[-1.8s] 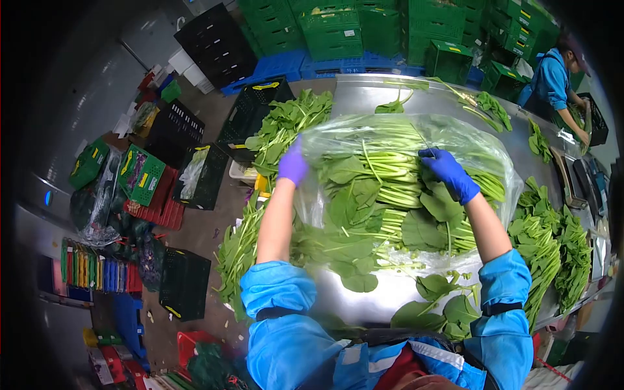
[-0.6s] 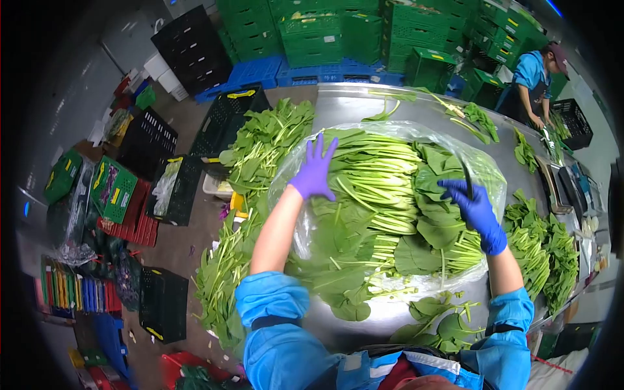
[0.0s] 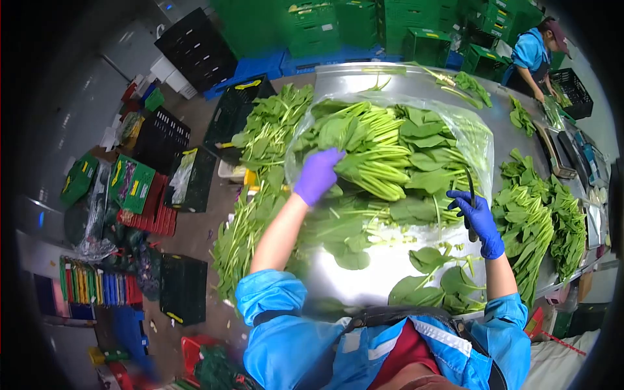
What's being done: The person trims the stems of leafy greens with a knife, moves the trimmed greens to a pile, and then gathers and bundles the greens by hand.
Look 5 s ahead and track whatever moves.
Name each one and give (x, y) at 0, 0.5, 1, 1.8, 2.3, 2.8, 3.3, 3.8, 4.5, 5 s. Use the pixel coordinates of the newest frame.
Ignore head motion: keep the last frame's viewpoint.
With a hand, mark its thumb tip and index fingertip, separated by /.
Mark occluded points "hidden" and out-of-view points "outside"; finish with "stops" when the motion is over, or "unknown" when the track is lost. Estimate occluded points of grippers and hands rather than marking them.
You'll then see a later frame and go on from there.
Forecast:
curved knife: (472, 197) (457, 252) (428, 278) (423, 268) (439, 285) (410, 260) (418, 261) (432, 261) (428, 266) (423, 248)
large bunch of untrimmed greens: (359, 154) (361, 250) (366, 244) (408, 262) stops
handful of long-stemmed greens: hidden hidden hidden (395, 285) (400, 310) (386, 279) (395, 272) (396, 276) (398, 287) (409, 273)
left hand: (330, 169)/(343, 153) (345, 285)/(338, 256) (387, 207)/(380, 189) (404, 294)/(401, 276) (398, 290)/(402, 273) (397, 284)/(398, 275) (404, 277)/(403, 258) (405, 282)/(407, 263) (404, 294)/(405, 279) (409, 282)/(407, 267)
right hand: (458, 200)/(451, 195) (445, 255)/(437, 252) (422, 284)/(405, 286) (426, 278)/(420, 267) (423, 307)/(422, 294) (415, 277)/(416, 267) (421, 271)/(420, 257) (428, 266)/(427, 253) (411, 285)/(406, 279) (420, 267)/(419, 253)

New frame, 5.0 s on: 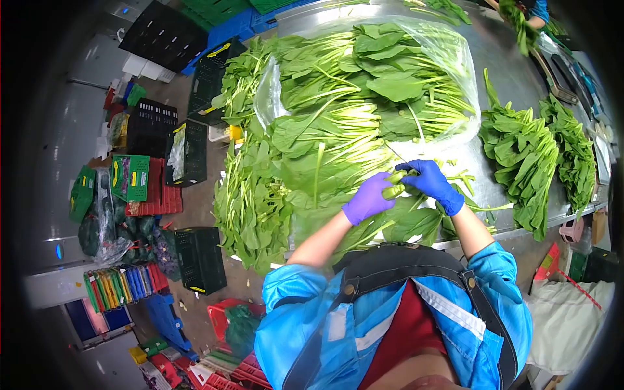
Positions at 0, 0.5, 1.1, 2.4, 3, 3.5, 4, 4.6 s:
curved knife: (403, 162) (404, 172) (437, 162) (393, 168) (417, 155) (454, 142) (401, 135) (540, 151)
handful of long-stemmed greens: (392, 190) (367, 200) (386, 208) (369, 190) (292, 203) (235, 187) (389, 158) (537, 168)
left hand: (393, 200)/(389, 184) (382, 207)/(380, 191) (387, 211)/(384, 198) (375, 201)/(376, 173) (280, 224)/(270, 202) (152, 197)/(148, 169) (369, 96)/(365, 84) (382, 147)/(390, 142)
right hand: (403, 182)/(399, 168) (414, 178)/(406, 166) (428, 182)/(429, 174) (403, 173)/(394, 153) (404, 161)/(395, 149) (431, 144)/(424, 132) (381, 178)/(384, 128) (530, 154)/(548, 156)

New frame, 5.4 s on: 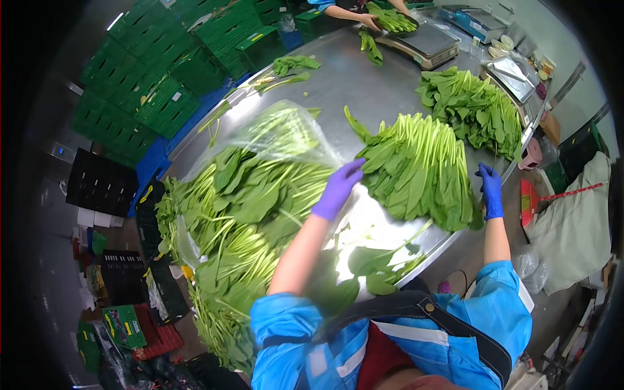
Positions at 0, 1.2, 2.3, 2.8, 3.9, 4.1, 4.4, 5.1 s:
curved knife: (491, 170) (432, 139) hidden (365, 204) (320, 282) (300, 281) (302, 283) (313, 267)
pile of trimmed greens: (419, 171) (391, 168) (381, 82) (372, 88) stops
small handful of leafy stalks: hidden hidden hidden (302, 272) (285, 308) (292, 309) (296, 310) (268, 305)
left hand: (362, 175)/(364, 161) (383, 132)/(387, 140) (374, 88)/(369, 77) (311, 271)/(307, 265) (294, 311)/(288, 302) (299, 310)/(296, 302) (305, 314)/(290, 297) (282, 286)/(276, 280)
right hand: (480, 166)/(480, 164) (424, 148)/(418, 145) (418, 66)/(419, 58) (364, 219)/(357, 217) (319, 289)/(308, 279) (296, 306)/(296, 301) (304, 304)/(302, 298) (306, 273)/(305, 268)

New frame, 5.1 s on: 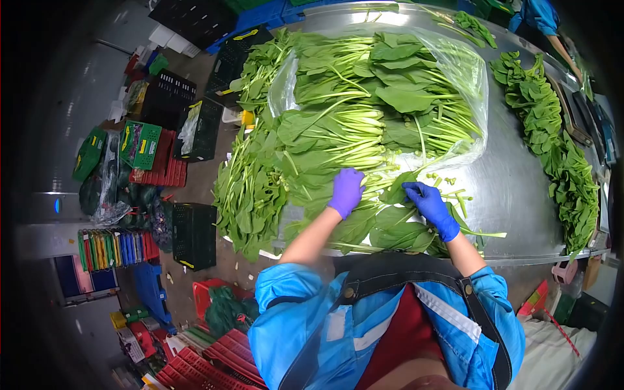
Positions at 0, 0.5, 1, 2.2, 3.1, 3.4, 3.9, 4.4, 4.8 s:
curved knife: (415, 190) (390, 189) (399, 194) (395, 182) (440, 191) (426, 199) (409, 202) (392, 196) (407, 197)
small handful of leafy stalks: (336, 195) (358, 213) (357, 223) (363, 218) (373, 220) (375, 213) (366, 217) (329, 203) (348, 191)
left hand: (365, 186)/(363, 176) (381, 197)/(384, 186) (383, 215)/(382, 207) (374, 216)/(374, 207) (389, 222)/(389, 217) (390, 216)/(388, 209) (374, 204)/(381, 199) (356, 190)/(358, 179) (364, 187)/(362, 178)
right hand: (407, 191)/(406, 186) (393, 197)/(386, 181) (395, 198)/(392, 185) (400, 192)/(400, 181) (420, 207)/(414, 207) (424, 203)/(415, 184) (412, 203)/(405, 192) (389, 199)/(386, 193) (405, 199)/(401, 189)

